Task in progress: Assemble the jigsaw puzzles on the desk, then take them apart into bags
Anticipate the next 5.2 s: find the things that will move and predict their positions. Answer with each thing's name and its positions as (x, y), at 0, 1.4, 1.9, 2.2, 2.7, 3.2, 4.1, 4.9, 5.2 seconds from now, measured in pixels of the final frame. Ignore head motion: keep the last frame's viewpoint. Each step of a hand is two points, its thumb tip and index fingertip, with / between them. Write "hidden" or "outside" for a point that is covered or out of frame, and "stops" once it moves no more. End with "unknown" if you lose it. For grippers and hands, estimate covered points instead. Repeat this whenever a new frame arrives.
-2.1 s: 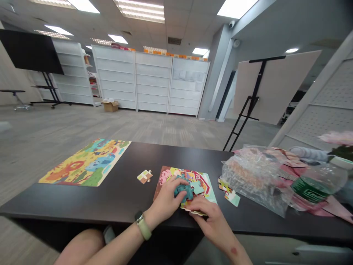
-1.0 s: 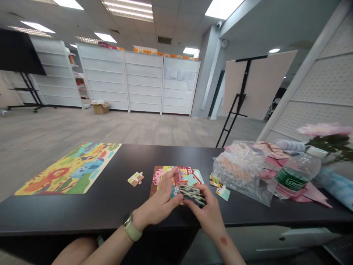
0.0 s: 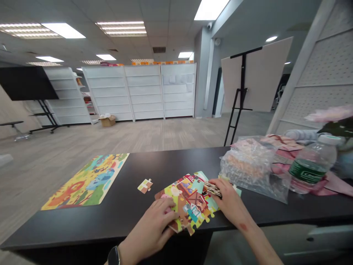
stack of teal-backed puzzle pieces: (213, 190) (189, 192) (195, 199) (198, 199) (195, 197) (196, 195) (196, 205) (190, 200) (191, 208)
red barn jigsaw pieces: (189, 201) (184, 195) (182, 190) stops
handful of yellow-brown puzzle pieces: hidden (169, 214) (164, 207) (170, 214) (164, 205) (172, 221) (174, 225) (167, 202) (168, 212)
left hand: (174, 226)/(184, 219) (160, 215)/(174, 208) (163, 214)/(172, 198) (170, 261)/(181, 214) (162, 209)/(171, 207) (165, 227)/(179, 232) (176, 251)/(178, 222) (168, 196)/(178, 186) (173, 244)/(178, 223)
right hand: (212, 191)/(208, 185) (194, 194)/(187, 186) (204, 206)/(190, 194) (205, 205)/(192, 194) (203, 200)/(190, 191) (204, 200)/(191, 189) (200, 211)/(190, 201) (200, 212)/(185, 194) (197, 235)/(183, 203)

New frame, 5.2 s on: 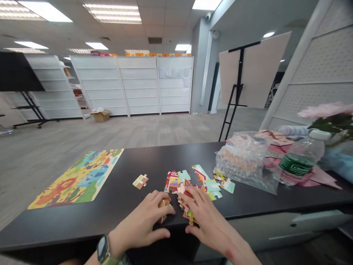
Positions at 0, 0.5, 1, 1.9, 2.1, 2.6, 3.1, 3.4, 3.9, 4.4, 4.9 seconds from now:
stack of teal-backed puzzle pieces: (186, 202) (203, 188) (183, 205) (318, 186) (270, 182) (191, 167) hidden hidden hidden (111, 186) (111, 186)
red barn jigsaw pieces: (177, 182) (177, 182) (177, 182) (177, 182) (177, 182) (177, 182) (177, 182) (177, 182) (177, 182) (179, 184) (177, 191)
clear plastic bag: (245, 163) (245, 163) (245, 163) (256, 167) (271, 166) (193, 168) (140, 174) (112, 177) (114, 175) (112, 185) (112, 185)
green and brown puzzle piece: (141, 181) (141, 181) (141, 181) (141, 181) (141, 181) (141, 181) (141, 181) (141, 181) (132, 205) hidden hidden
green and red jigsaw section: (206, 183) (206, 183) (206, 183) (206, 183) (206, 183) (206, 183) (206, 183) (203, 189) (206, 191) stops
left hand: (168, 237)/(174, 217) (157, 214)/(172, 207) (176, 186)/(191, 185) (260, 174)/(256, 167) (267, 178)/(268, 172) (186, 157)/(182, 150) unknown
right hand: (192, 227)/(179, 197) (202, 190)/(200, 178) (188, 205)/(188, 183) (316, 183)/(337, 181) (283, 191)/(289, 180) (207, 177)/(200, 151) (196, 225)/(187, 207) (189, 215)/(180, 205) (129, 216)/(119, 204) (198, 190)/(192, 178) (216, 183)/(211, 170)

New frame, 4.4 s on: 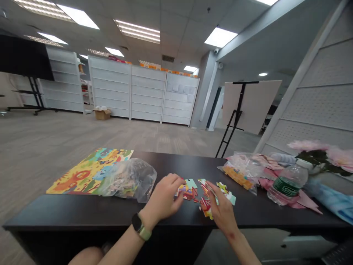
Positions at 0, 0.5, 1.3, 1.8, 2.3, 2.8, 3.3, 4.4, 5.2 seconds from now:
red barn jigsaw pieces: (188, 191) (181, 199) (184, 201) (187, 195) (193, 193) (194, 199) (196, 204) (190, 195) (184, 197)
left hand: (181, 192)/(187, 185) (190, 202)/(193, 190) (193, 208)/(194, 186) (185, 176)/(186, 174) (190, 177)/(193, 182) (197, 185)/(199, 192) (208, 198)/(207, 201) (190, 184)/(193, 184) (193, 192)/(190, 184)
right hand: (209, 197)/(204, 186) (222, 194)/(218, 182) (197, 193)/(192, 187) (202, 189)/(200, 183) (210, 186)/(209, 183) (203, 192)/(206, 186) (209, 188)/(210, 188) (207, 191)/(205, 187) (213, 201)/(211, 194)

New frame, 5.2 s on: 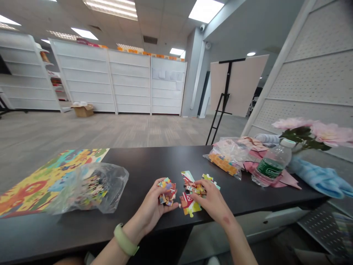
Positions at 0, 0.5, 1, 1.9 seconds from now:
red barn jigsaw pieces: (167, 192) (169, 194) (163, 187) (157, 185)
green and red jigsaw section: (190, 198) (194, 195) (190, 195) (181, 202)
left hand: (169, 190)/(167, 180) (172, 189)/(167, 179) (169, 184)/(163, 175) (158, 178)/(155, 173)
right hand: (194, 194)/(193, 186) (202, 188)/(197, 186) (189, 207)/(186, 190) (183, 215)/(179, 198)

